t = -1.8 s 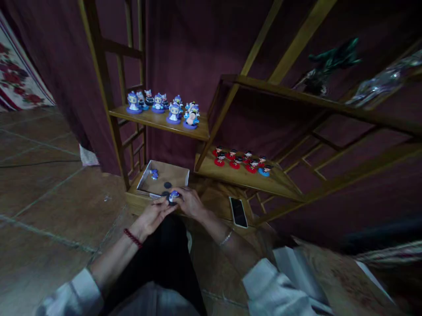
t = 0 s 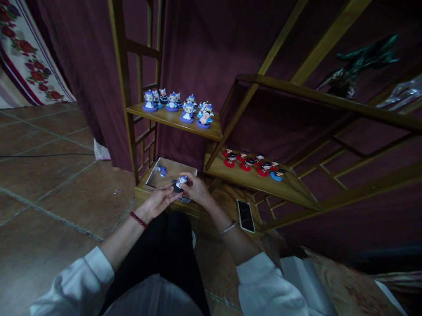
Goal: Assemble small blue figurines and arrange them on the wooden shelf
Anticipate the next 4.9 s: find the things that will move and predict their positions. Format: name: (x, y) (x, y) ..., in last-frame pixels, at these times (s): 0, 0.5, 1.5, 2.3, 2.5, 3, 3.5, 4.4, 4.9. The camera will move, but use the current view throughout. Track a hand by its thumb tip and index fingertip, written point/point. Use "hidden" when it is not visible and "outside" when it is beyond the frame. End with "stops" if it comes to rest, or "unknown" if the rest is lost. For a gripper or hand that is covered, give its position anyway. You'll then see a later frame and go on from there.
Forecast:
small blue and white figurine: (182, 181) (184, 178) (185, 178) (185, 184) (184, 189) (184, 199) (183, 198) (185, 184) (184, 183)
round black figurine base: (177, 187) (176, 184) (176, 184) (178, 185) (176, 190) (177, 199) (175, 197) (176, 187) (174, 188)
left hand: (176, 189)/(177, 186) (174, 187)/(177, 183) (174, 187)/(177, 183) (181, 192)/(177, 181) (180, 196)/(177, 186) (181, 206)/(181, 201) (181, 203)/(182, 200) (178, 190)/(179, 184) (174, 191)/(176, 183)
right hand: (181, 185)/(179, 176) (180, 182)/(180, 175) (179, 182)/(180, 177) (182, 188)/(183, 182) (180, 193)/(182, 188) (180, 203)/(181, 198) (180, 201)/(179, 196) (182, 187)/(183, 180) (180, 187)/(181, 180)

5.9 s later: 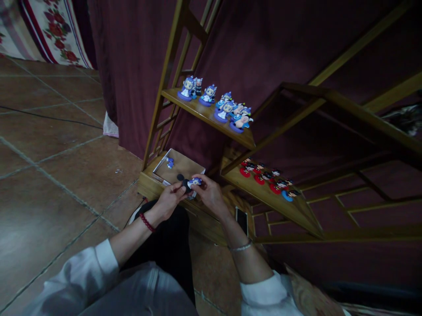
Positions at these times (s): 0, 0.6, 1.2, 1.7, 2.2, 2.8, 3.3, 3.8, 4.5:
small blue and white figurine: (195, 183) (193, 187) (191, 200) (184, 199) (184, 198) (183, 200) (184, 195) (186, 197) (190, 186)
round black figurine base: (187, 186) (187, 192) (187, 202) (181, 201) (182, 201) (180, 203) (180, 199) (182, 201) (182, 189)
left hand: (190, 188)/(192, 186) (188, 191)/(186, 191) (190, 201)/(189, 205) (184, 197)/(185, 199) (185, 196)/(185, 198) (183, 197)/(182, 200) (183, 194)/(182, 197) (186, 195)/(186, 199) (180, 188)/(183, 187)
right hand: (192, 186)/(191, 179) (191, 190)/(188, 185) (189, 203)/(185, 198) (185, 202)/(179, 200) (186, 203)/(178, 198) (181, 202)/(176, 198) (184, 199)/(181, 195) (185, 200)/(182, 195) (188, 188)/(186, 184)

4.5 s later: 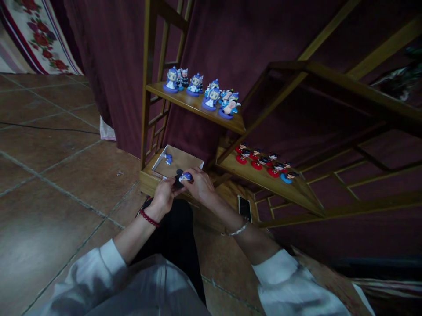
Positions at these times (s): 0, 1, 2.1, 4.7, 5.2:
left hand: (177, 180)/(179, 179) (178, 180)/(179, 178) (172, 175)/(173, 173) (170, 167)/(170, 159) (170, 168)/(170, 161)
right hand: (184, 180)/(183, 176) (186, 177)/(186, 172) (188, 173)/(190, 171) (189, 176)/(191, 175) (190, 176)/(191, 175)

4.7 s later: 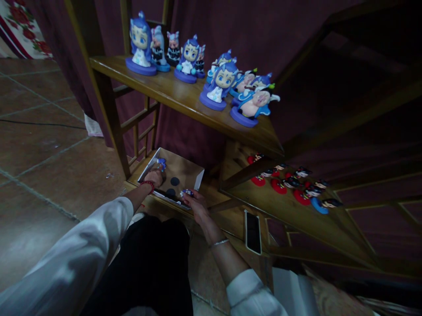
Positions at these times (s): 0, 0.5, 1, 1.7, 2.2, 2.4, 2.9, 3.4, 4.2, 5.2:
small blue and white figurine: (187, 193) (187, 193) (189, 193) (189, 194) (188, 194) (188, 195) (190, 195) (192, 197) (191, 197) (193, 203)
round black figurine base: (171, 192) (171, 192) (171, 192) (172, 192) (176, 191) (178, 192) (180, 198) (180, 204) (175, 204) (175, 212)
left hand: (160, 176)/(162, 166) (160, 178)/(162, 168) (161, 180)/(161, 168) (173, 195)/(173, 187) (177, 192)/(178, 188) (178, 192)/(181, 191) (181, 196)/(184, 195) (178, 203)/(178, 197) (172, 202)/(177, 199) (175, 212)/(180, 205)
right hand: (183, 194)/(185, 190) (183, 194)/(186, 191) (185, 194)/(188, 192) (185, 194)/(188, 192) (184, 195)/(186, 192) (183, 195)/(186, 192) (185, 197)/(188, 193) (185, 198)/(190, 193) (183, 203)/(186, 191) (184, 212)/(187, 197)

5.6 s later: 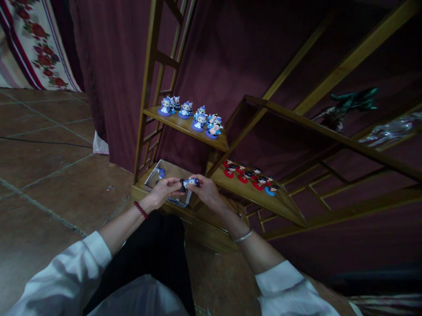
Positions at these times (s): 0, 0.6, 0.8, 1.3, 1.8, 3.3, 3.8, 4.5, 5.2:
small blue and white figurine: (191, 183) (190, 188) (190, 192) (191, 196) (189, 204) (185, 201) (182, 196) (184, 194) (180, 194)
round black figurine base: (182, 185) (181, 191) (181, 194) (182, 197) (180, 202) (177, 199) (174, 197) (175, 201) (172, 202)
left hand: (183, 185)/(183, 183) (181, 192)/(184, 189) (180, 194)/(185, 192) (183, 200)/(188, 195) (182, 207)/(185, 198) (180, 207)/(182, 195) (168, 193)/(177, 191) (172, 197)/(173, 196) (171, 196)/(172, 195)
right hand: (188, 186)/(188, 180) (186, 192)/(186, 187) (186, 194)/(186, 188) (187, 199)/(187, 193) (183, 205)/(183, 201) (181, 203)/(180, 197) (181, 199)/(178, 189) (180, 198)/(179, 191) (178, 199)/(175, 194)

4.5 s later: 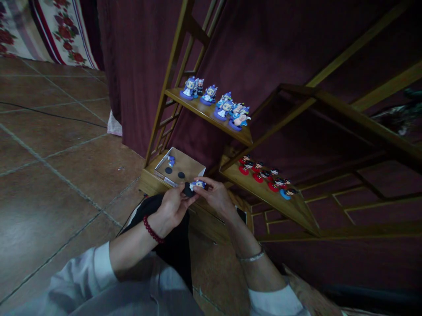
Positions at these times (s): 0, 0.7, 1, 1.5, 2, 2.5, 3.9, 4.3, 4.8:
small blue and white figurine: (198, 184) (195, 184) (194, 186) (189, 198) (192, 193) (185, 190) (185, 169) (192, 167) (200, 165)
round black figurine base: (189, 190) (186, 190) (186, 191) (185, 201) (184, 195) (178, 194) (180, 176) (188, 173) (196, 172)
left hand: (186, 185)/(187, 184) (185, 184)/(187, 183) (186, 185)/(187, 185) (186, 193)/(189, 192) (184, 188)/(188, 191) (179, 186)/(182, 190) (178, 169)/(183, 166) (187, 166)/(191, 163) (194, 164)/(199, 164)
right hand: (195, 187)/(193, 180) (193, 188)/(190, 182) (192, 189)/(188, 184) (192, 199)/(186, 199) (188, 194)/(184, 193) (182, 192)/(179, 189) (185, 174)/(187, 163) (189, 176)/(191, 167) (195, 176)/(199, 169)

